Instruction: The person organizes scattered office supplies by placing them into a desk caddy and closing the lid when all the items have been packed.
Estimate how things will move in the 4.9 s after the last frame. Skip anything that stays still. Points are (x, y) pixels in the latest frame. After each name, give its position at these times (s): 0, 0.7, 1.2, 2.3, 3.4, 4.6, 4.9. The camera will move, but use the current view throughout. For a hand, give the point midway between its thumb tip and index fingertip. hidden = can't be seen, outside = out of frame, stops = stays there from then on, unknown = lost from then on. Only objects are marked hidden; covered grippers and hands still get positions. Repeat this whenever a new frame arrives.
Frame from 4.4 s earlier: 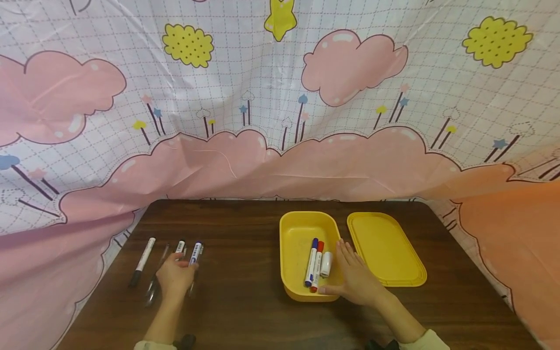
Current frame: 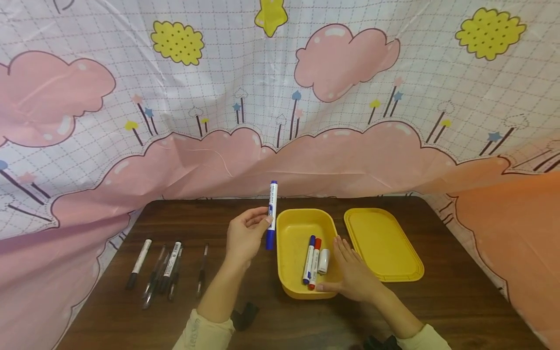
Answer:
white marker with blue cap: (271, 215) (300, 237) (309, 248) (314, 258) stops
left hand: (275, 213) (303, 233) (313, 244) (317, 251) (309, 228) (239, 235) (219, 231)

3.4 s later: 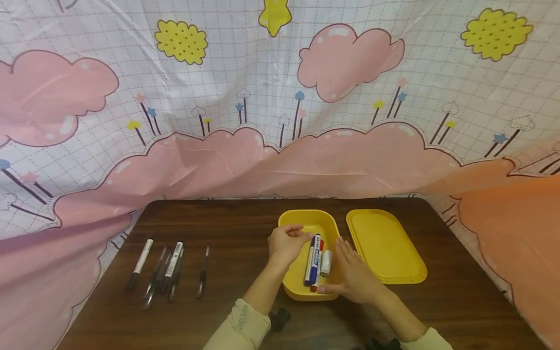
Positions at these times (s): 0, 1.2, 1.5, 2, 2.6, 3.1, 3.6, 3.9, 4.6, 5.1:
left hand: (311, 229) (241, 236) (221, 231) (201, 228) (199, 244) (207, 255) (212, 258) (211, 259) (210, 262) (210, 252)

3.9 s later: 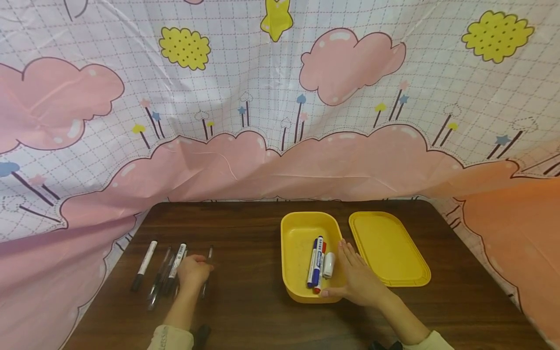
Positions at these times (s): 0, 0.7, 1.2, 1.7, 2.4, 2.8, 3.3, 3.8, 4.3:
slim clear pen with black cap: (207, 272) (207, 271) (208, 263) (226, 233) (262, 220) (281, 221) (293, 244) (310, 253) (314, 260)
left hand: (214, 261) (213, 264) (213, 254) (232, 222) (266, 209) (286, 211) (298, 234) (312, 247) (316, 253)

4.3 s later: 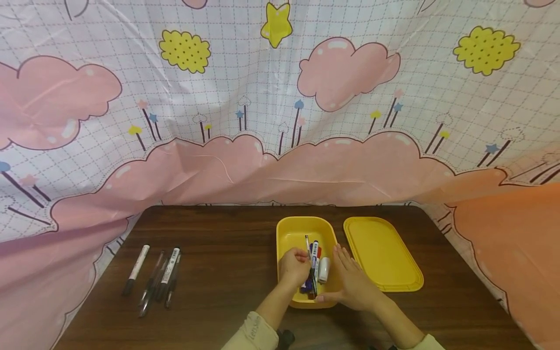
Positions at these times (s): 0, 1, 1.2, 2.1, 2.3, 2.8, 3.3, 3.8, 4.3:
slim clear pen with black cap: (311, 264) (319, 278) stops
left hand: (312, 257) (311, 252) (309, 247) (262, 230) (247, 231) (204, 241) (180, 259) (181, 264) (179, 266)

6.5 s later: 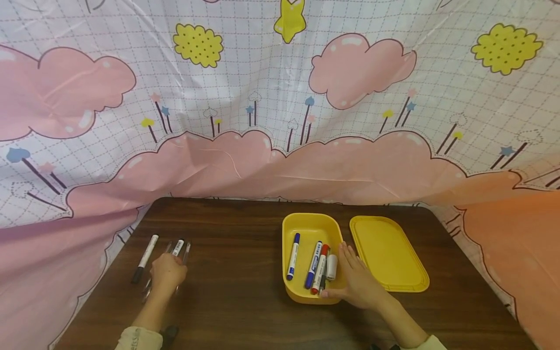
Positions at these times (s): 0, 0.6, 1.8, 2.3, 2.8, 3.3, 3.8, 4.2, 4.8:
clear black pen with clip: (182, 267) (202, 249) (279, 228) (296, 239) (301, 247) (312, 260) (314, 269) (314, 272) (312, 277)
left hand: (188, 266) (209, 246) (284, 224) (300, 236) (306, 244) (315, 258) (318, 266) (320, 267) (322, 259)

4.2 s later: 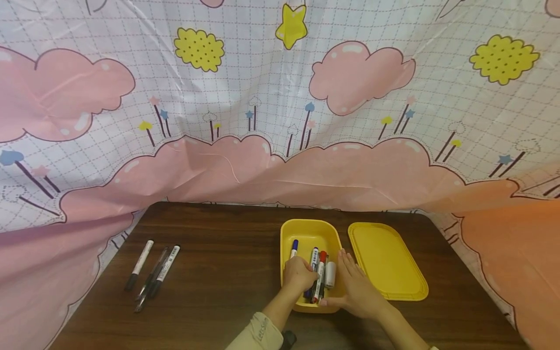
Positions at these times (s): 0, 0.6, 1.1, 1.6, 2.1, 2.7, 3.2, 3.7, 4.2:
left hand: (319, 274) (322, 265) (320, 251) (301, 242) (272, 228) (222, 217) (174, 220) (151, 247) (155, 257)

